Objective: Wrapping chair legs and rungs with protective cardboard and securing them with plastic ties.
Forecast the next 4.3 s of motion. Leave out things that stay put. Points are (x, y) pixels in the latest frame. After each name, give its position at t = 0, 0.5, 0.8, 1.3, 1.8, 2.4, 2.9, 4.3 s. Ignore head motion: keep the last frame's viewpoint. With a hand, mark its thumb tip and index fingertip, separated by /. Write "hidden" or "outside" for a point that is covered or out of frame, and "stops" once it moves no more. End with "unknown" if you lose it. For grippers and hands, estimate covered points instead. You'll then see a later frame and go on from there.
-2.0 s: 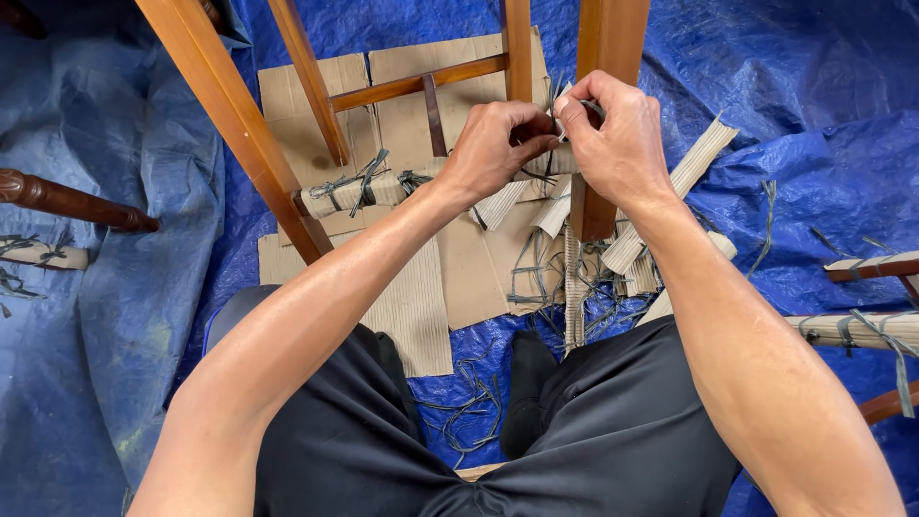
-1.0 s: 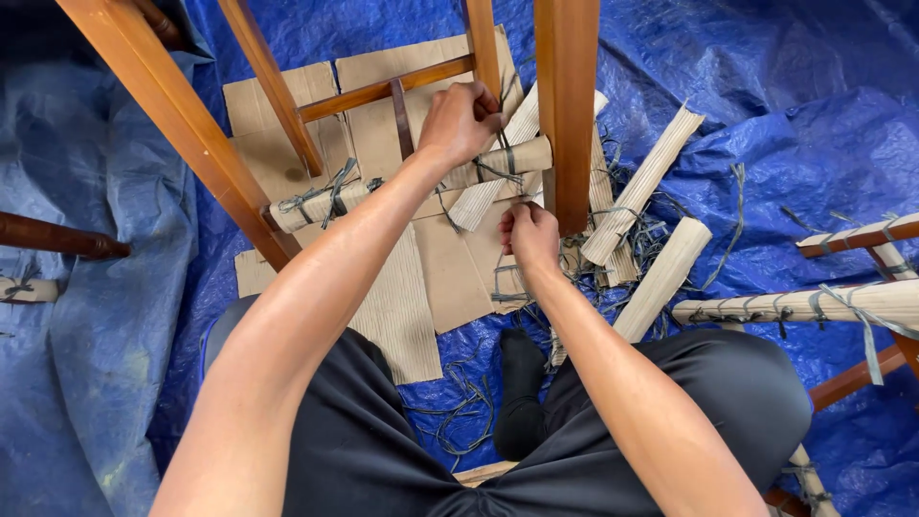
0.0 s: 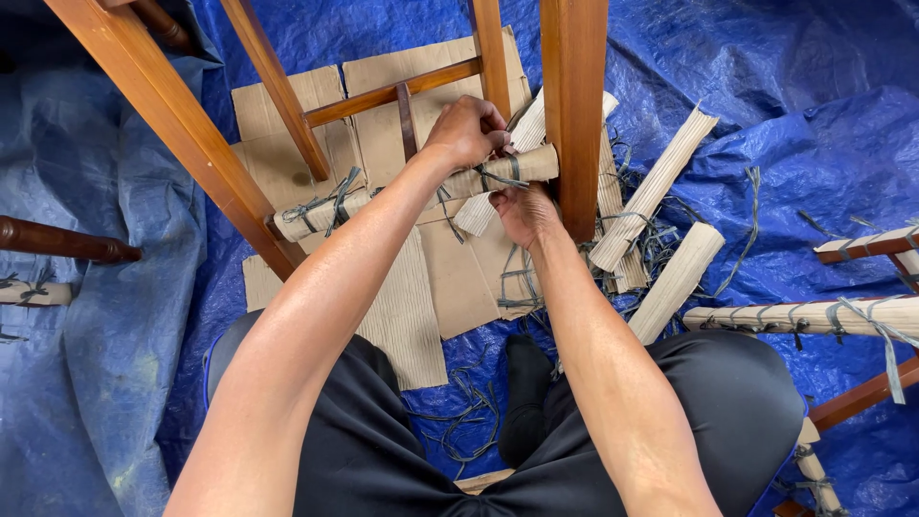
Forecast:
grey plastic tie: (514, 169) (513, 165) (513, 162) (520, 163) (533, 151) (534, 134) (533, 146) (521, 159)
left hand: (502, 142)/(500, 140) (501, 130)/(497, 128) (509, 119)/(507, 119) (514, 134)/(505, 132) (525, 158)/(519, 154) (518, 135)/(525, 122) (502, 142)/(525, 138) (510, 101)/(507, 96)
right hand: (510, 164)/(502, 160) (518, 163)/(509, 155) (512, 186)/(514, 181) (536, 176)/(538, 173) (539, 133)/(537, 142) (533, 138)/(531, 158) (528, 148)/(532, 157) (544, 179)/(546, 182)

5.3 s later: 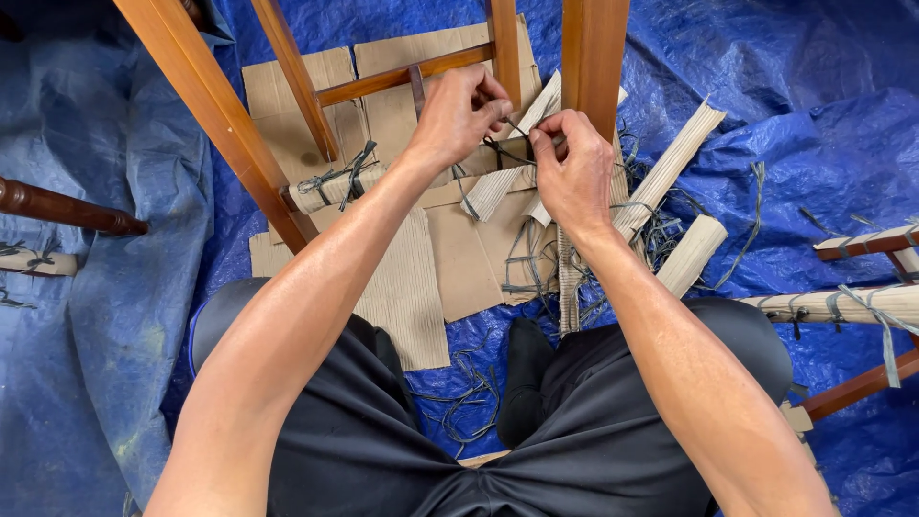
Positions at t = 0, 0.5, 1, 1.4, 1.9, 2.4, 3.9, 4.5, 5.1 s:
grey plastic tie: (520, 141) (528, 144) (523, 148) (521, 152) (526, 153) stops
left hand: (507, 106)/(503, 108) (522, 132)/(516, 130) (519, 134)/(525, 115) (513, 123)/(517, 128) (515, 148)/(524, 142) (523, 145)/(525, 143) (523, 145)/(526, 140) (526, 145)/(522, 143) (529, 140)/(540, 133)

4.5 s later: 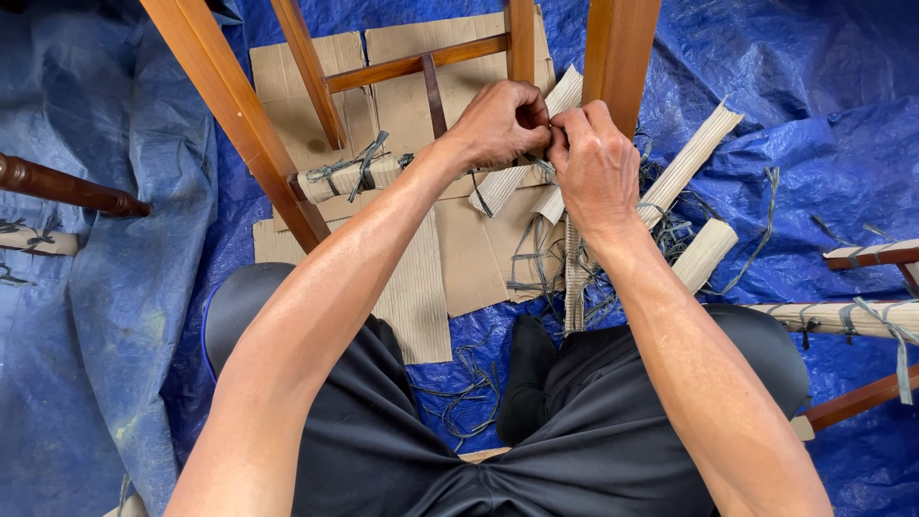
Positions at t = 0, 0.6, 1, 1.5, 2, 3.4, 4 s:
left hand: (542, 139)/(539, 136) (545, 133)/(557, 127) (543, 132)/(548, 131) (543, 133)/(550, 130) (553, 126)/(553, 128) (550, 146)/(548, 142) (540, 148)/(545, 143)
right hand: (558, 132)/(562, 126) (564, 130)/(563, 127) (563, 132)/(568, 129) (570, 146)/(570, 145) (569, 150)/(569, 140) (570, 151)/(569, 148) (570, 159)/(574, 165)

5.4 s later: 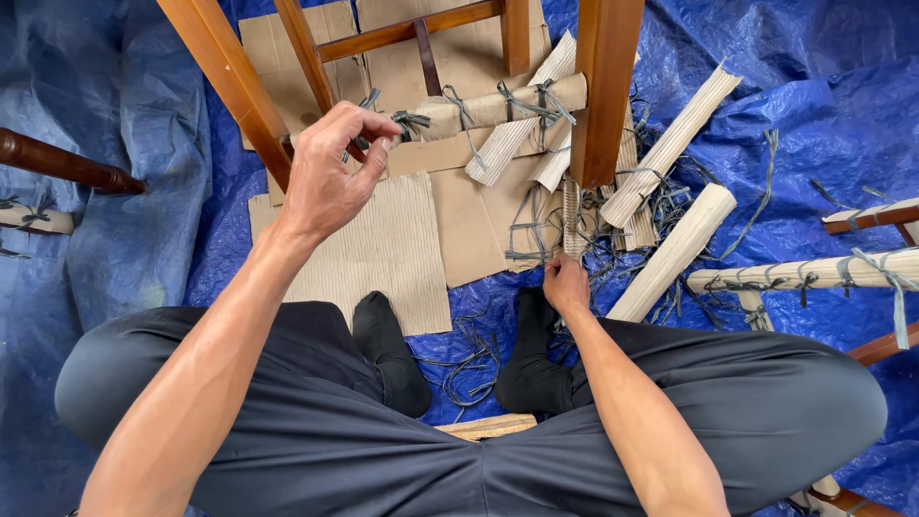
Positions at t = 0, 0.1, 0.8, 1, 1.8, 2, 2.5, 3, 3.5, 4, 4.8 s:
long folded corrugated cardboard sleeve: (671, 257) (671, 257) (671, 257) (671, 257) (657, 267) (656, 265) (675, 186) (642, 30) (614, 23) stops
narrow corrugated cardboard strip: (572, 233) (572, 233) (564, 255) (555, 249) (514, 244) stops
left hand: (385, 138)/(397, 133) (388, 140)/(400, 135) (399, 152)/(411, 147) (389, 144)/(401, 139) (373, 145)/(384, 139) (373, 145)/(385, 137) (380, 147)/(389, 139) (415, 108)/(432, 85) (501, 75)/(526, 46) (591, 17)/outside (603, 6)/outside
right hand: (549, 269)/(547, 269) (553, 271)/(554, 267) (563, 289)/(579, 282) (558, 277)/(565, 276) (614, 293)/(657, 316) (611, 284)/(641, 303) (601, 229)/(621, 237) (662, 63)/(644, 81) (628, 50)/(629, 69) outside/(620, 35) (649, 127)/(639, 137)

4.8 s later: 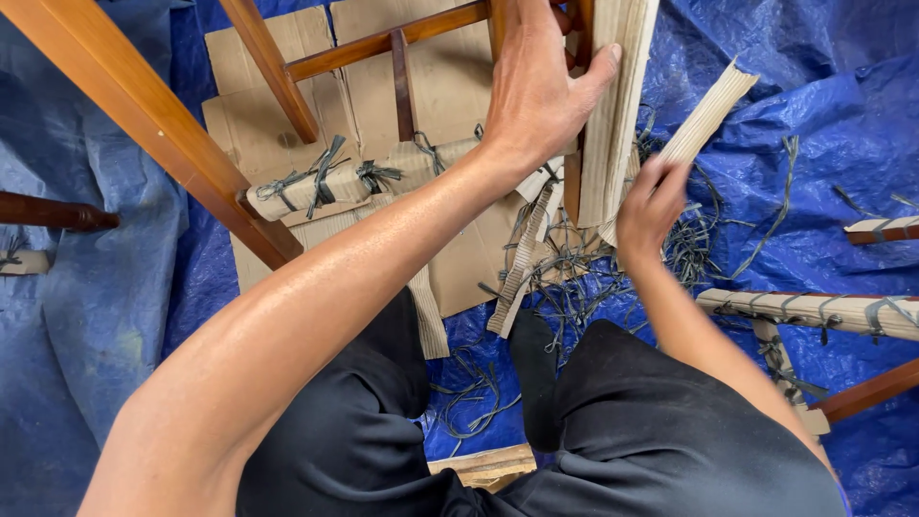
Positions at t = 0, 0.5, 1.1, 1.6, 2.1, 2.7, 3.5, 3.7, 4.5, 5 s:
long folded corrugated cardboard sleeve: (617, 65) (625, 59) (595, 6) outside (587, 19) (593, 18) (589, 14) (593, 14) outside outside
grey plastic tie: hidden hidden (661, 121) (690, 72) outside outside outside (782, 14) (669, 13) (663, 11)
left hand: (611, 47)/outside (614, 41)/outside (585, 51)/(543, 10) (570, 67)/(552, 44) (555, 62)/(543, 48) (552, 66)/(541, 51) (552, 65)/(538, 50) (554, 66)/(541, 50) outside outside
right hand: (658, 159)/(647, 168) (625, 212)/(609, 227) (678, 105)/(671, 117) outside outside outside outside outside outside outside

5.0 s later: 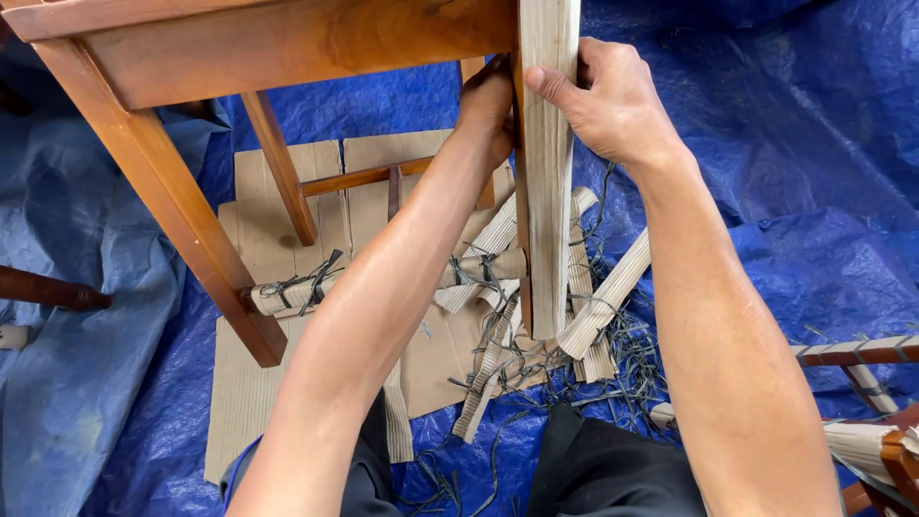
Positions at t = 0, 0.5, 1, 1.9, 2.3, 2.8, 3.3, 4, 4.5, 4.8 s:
long folded corrugated cardboard sleeve: (549, 158) (554, 160) (536, 162) (536, 179) (536, 179) (536, 179) (536, 179) (536, 179) (541, 172) (539, 172)
grey plastic tie: (607, 175) (477, 77) (511, 87) (531, 43) (546, 73) (546, 92) (547, 108) (530, 65) (543, 52) (546, 59)
left hand: (509, 62)/(533, 61) (489, 79)/(497, 76) (515, 105)/(517, 96) (519, 55)/(529, 37) (538, 55)/(542, 36) (538, 123)/(525, 124) (540, 94)/(536, 156) (429, 74)/(455, 80) (541, 99)/(514, 94) (541, 91)/(513, 94)
right hand: (531, 78)/(558, 75) (514, 80)/(603, 47) (515, 71)/(601, 73) (561, 51)/(566, 47) (525, 76)/(533, 67) (538, 35)/(522, 67) (559, 23)/(529, 53) (583, 19)/(557, 37) (592, 21)/(567, 34) (599, 40)/(586, 60)

